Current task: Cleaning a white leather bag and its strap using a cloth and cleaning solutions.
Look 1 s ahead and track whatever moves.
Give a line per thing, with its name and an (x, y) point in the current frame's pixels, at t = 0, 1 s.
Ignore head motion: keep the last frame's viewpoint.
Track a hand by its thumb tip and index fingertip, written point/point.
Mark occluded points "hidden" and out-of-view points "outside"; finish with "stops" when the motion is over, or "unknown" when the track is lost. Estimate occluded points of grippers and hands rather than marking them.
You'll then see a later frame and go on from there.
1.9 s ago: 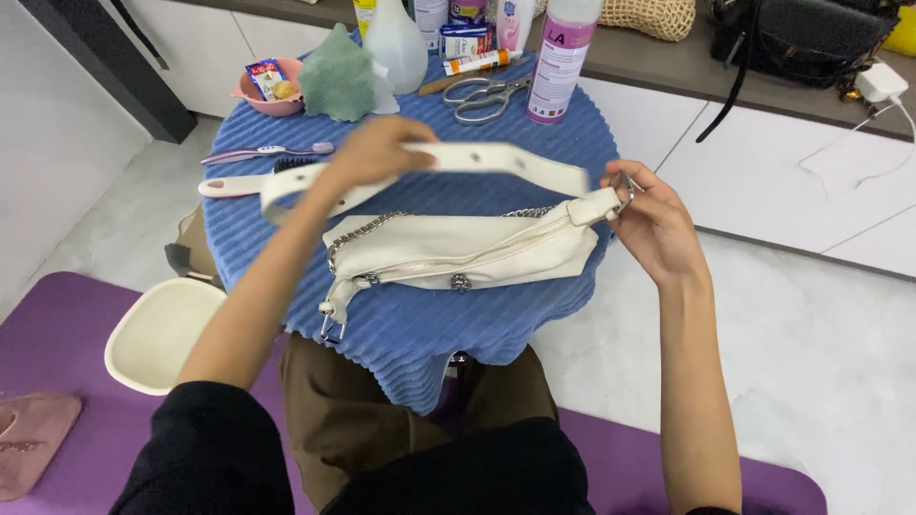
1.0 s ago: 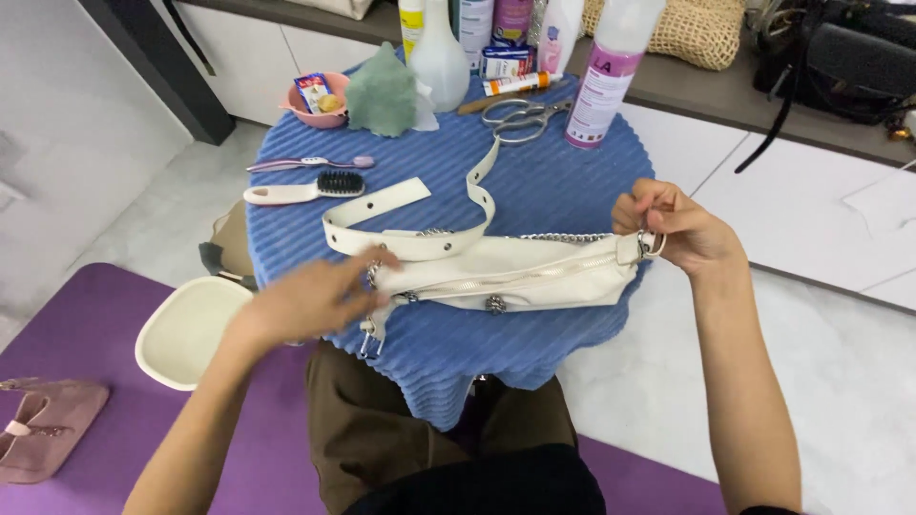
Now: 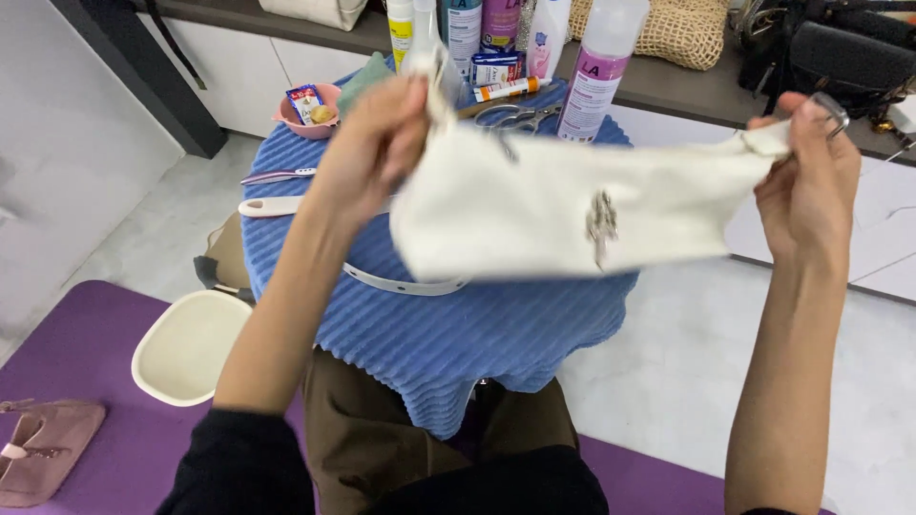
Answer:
white leather handbag: (572, 203) (557, 159)
white leather strap with eyelets: (422, 288) (377, 292)
left hand: (413, 92)/(420, 105) (455, 273)/(456, 254)
right hand: (810, 109)/(788, 101) (538, 148)/(556, 124)

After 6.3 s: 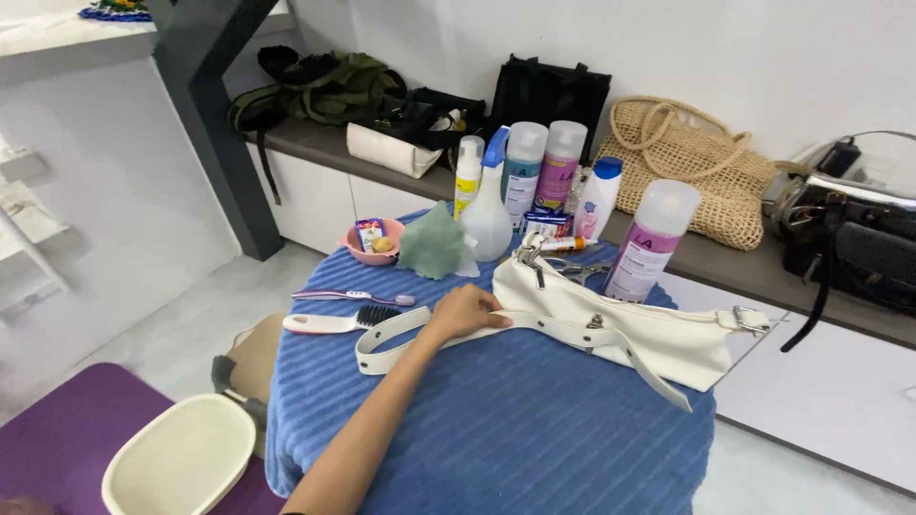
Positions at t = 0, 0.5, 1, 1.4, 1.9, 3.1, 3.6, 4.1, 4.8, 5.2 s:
white leather strap with eyelets: (501, 320) (506, 315) (497, 347) (497, 374) (559, 404) (489, 385) stops
green cloth: (431, 243) (431, 243) (431, 243) (431, 243) (431, 243) (431, 243) (431, 243) (431, 243) (444, 235) (425, 196)
thin white wipe: (468, 260) (468, 260) (468, 260) (468, 260) (468, 260) (468, 260) (468, 260) (468, 260) (460, 264) (447, 230)
left hand: (504, 322)/(501, 314) (497, 318)/(501, 313) (518, 346)/(541, 323) (476, 378)/(469, 385) (379, 346)/(384, 354) (215, 297)/(229, 314) (190, 366)/(196, 366) (266, 269)/(273, 267) (444, 215)/(439, 219) (413, 169)/(411, 163)

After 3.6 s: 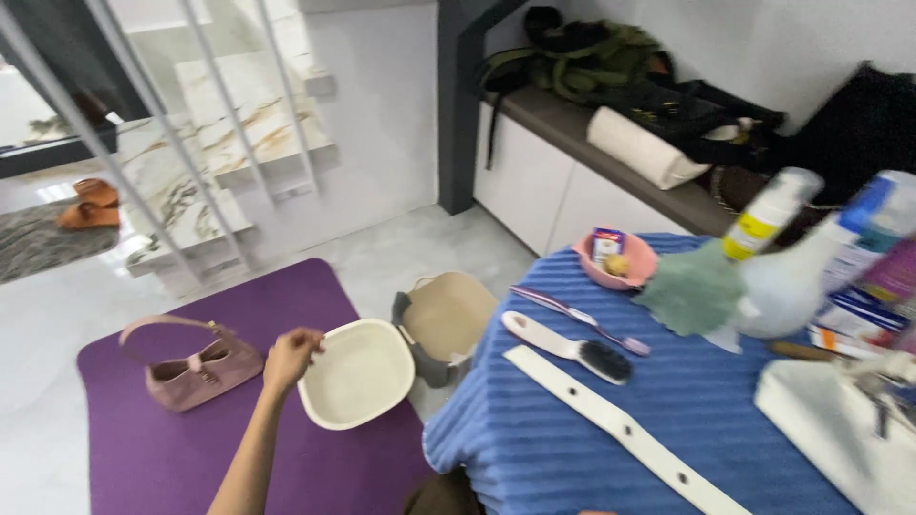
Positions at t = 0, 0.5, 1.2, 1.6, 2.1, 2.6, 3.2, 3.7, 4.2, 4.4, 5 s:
white leather strap with eyelets: (673, 472) (673, 472) (673, 472) (673, 472) (673, 472) (673, 472) (660, 470) (668, 401) (688, 382) (657, 392) (626, 409)
green cloth: (693, 292) (693, 292) (652, 295) (651, 247) (652, 271) (621, 286) stops
thin white wipe: (726, 336) (726, 336) (648, 327) (698, 314) outside outside (788, 501) outside outside outside outside
purple toothbrush: (578, 316) (578, 316) (578, 316) (578, 316) (578, 316) (578, 316) (578, 316) (578, 316) (578, 316) (578, 316) (505, 315)
left hand: (318, 341)/(322, 341) (429, 279)/(433, 277) (642, 263)/(631, 265) (629, 203)/(625, 195) (619, 253)/(652, 218) (734, 349)/(755, 449) (693, 412)/(703, 413) outside outside outside (503, 332)/(521, 315)

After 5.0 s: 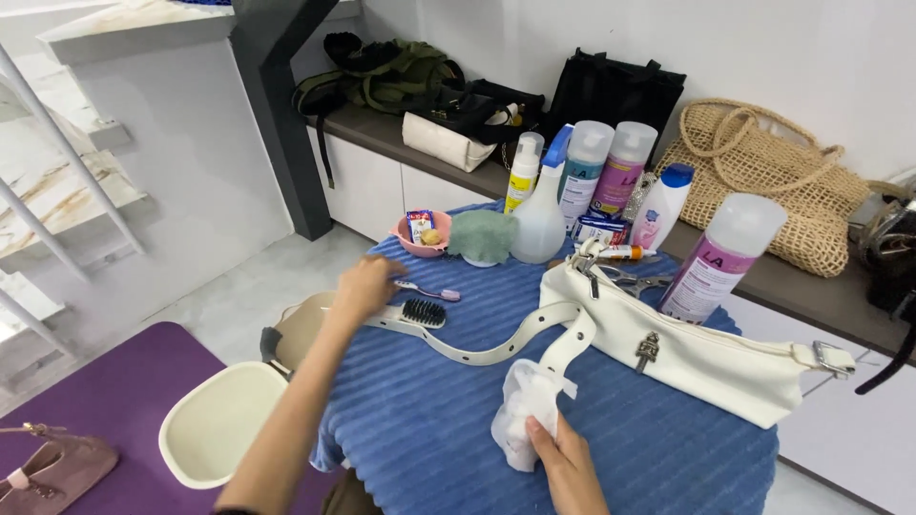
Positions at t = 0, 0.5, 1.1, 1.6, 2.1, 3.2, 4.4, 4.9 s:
thin white wipe: (527, 412) (526, 412) (528, 413) (526, 417) (525, 417) (532, 408) (531, 438) (545, 453)
purple toothbrush: (408, 286) (414, 260) stops
white brush with black bristles: (392, 313) (392, 313) (392, 313) (392, 313) (402, 293) stops
left hand: (388, 289)/(404, 273) (398, 271)/(399, 262) (404, 264)/(402, 261) (383, 293)/(387, 292) (387, 307)/(396, 289) (540, 430)/(550, 411) (542, 436)/(568, 455) (571, 475)/(579, 470)
right hand: (534, 426)/(526, 412) (534, 424)/(528, 413) (536, 425)/(528, 415) (532, 430)/(526, 418) (531, 431)/(525, 414) (548, 456)/(542, 447) (568, 478)/(557, 493) (569, 514)/(566, 490)

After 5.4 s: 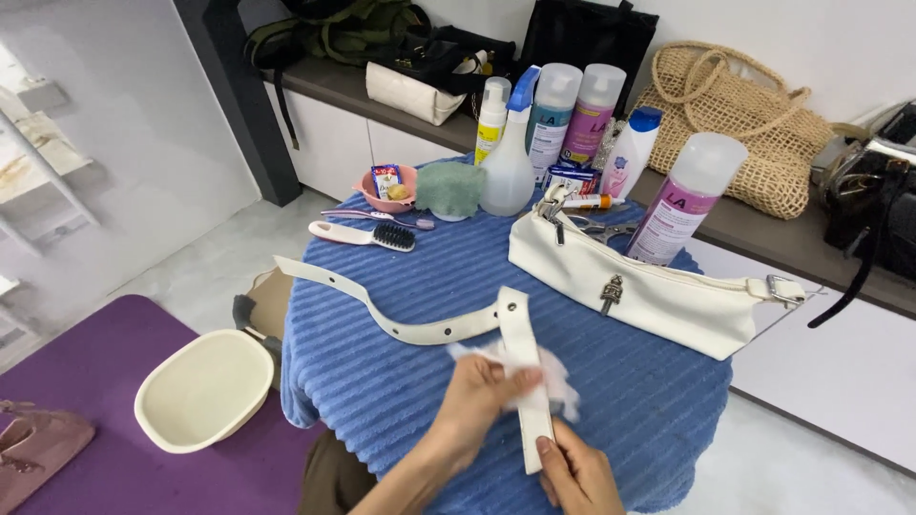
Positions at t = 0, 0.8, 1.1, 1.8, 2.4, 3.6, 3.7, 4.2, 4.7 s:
white leather strap with eyelets: (465, 326) (448, 313) (480, 279) (502, 271) (486, 276) (528, 316) (528, 318) (457, 343) (477, 351)
thin white wipe: (530, 375) (510, 323) (509, 310) (522, 359) (561, 381) (471, 346) (452, 350) (580, 410) (568, 418)
left hand: (538, 380)/(549, 375) (495, 304)/(517, 314) (520, 327)/(526, 307) (542, 361)/(557, 348) (572, 379)/(582, 387) (467, 375)/(484, 344) (460, 402)/(479, 380) (565, 417)/(578, 361) (578, 414)/(554, 399)
right hand: (544, 442)/(524, 431) (552, 460)/(532, 445) (576, 465)/(558, 451) (623, 489)/(647, 489) (596, 486)/(611, 475) (551, 384)/(565, 356) (553, 387)/(560, 359) (565, 422)/(578, 377) (581, 401)/(591, 377)

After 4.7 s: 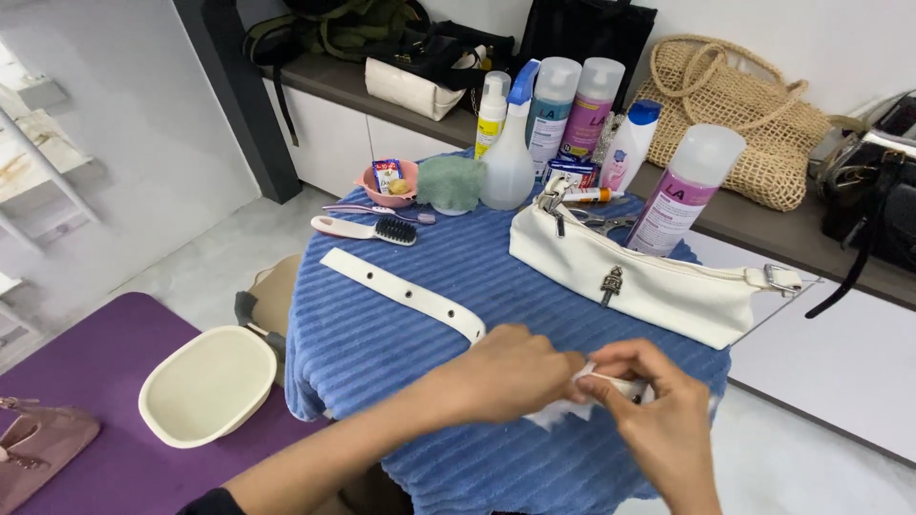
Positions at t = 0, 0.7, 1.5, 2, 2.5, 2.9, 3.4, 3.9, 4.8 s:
white leather strap with eyelets: (479, 336) (579, 395) (615, 392) (596, 363) (587, 346) (634, 345) (606, 394) (604, 364) (576, 384)
thin white wipe: (570, 401) (514, 411) (533, 400) (486, 355) (479, 354) (428, 329) (607, 356) (576, 289) (596, 344)
left hand: (580, 396)/(556, 383) (549, 410)/(551, 399) (573, 389)/(546, 396) (525, 343)/(500, 353) (507, 336)/(495, 349) (449, 311)/(431, 323) (590, 345)/(581, 368) (580, 253)/(594, 259) (606, 325)/(598, 313)
right hand: (583, 385)/(593, 361) (658, 391)/(651, 379) (667, 391)/(668, 394) (729, 384)/(724, 385) (619, 352)/(626, 360) (718, 365)/(730, 371) (648, 397)/(651, 395) (634, 369)/(637, 373) (596, 366)/(608, 386)

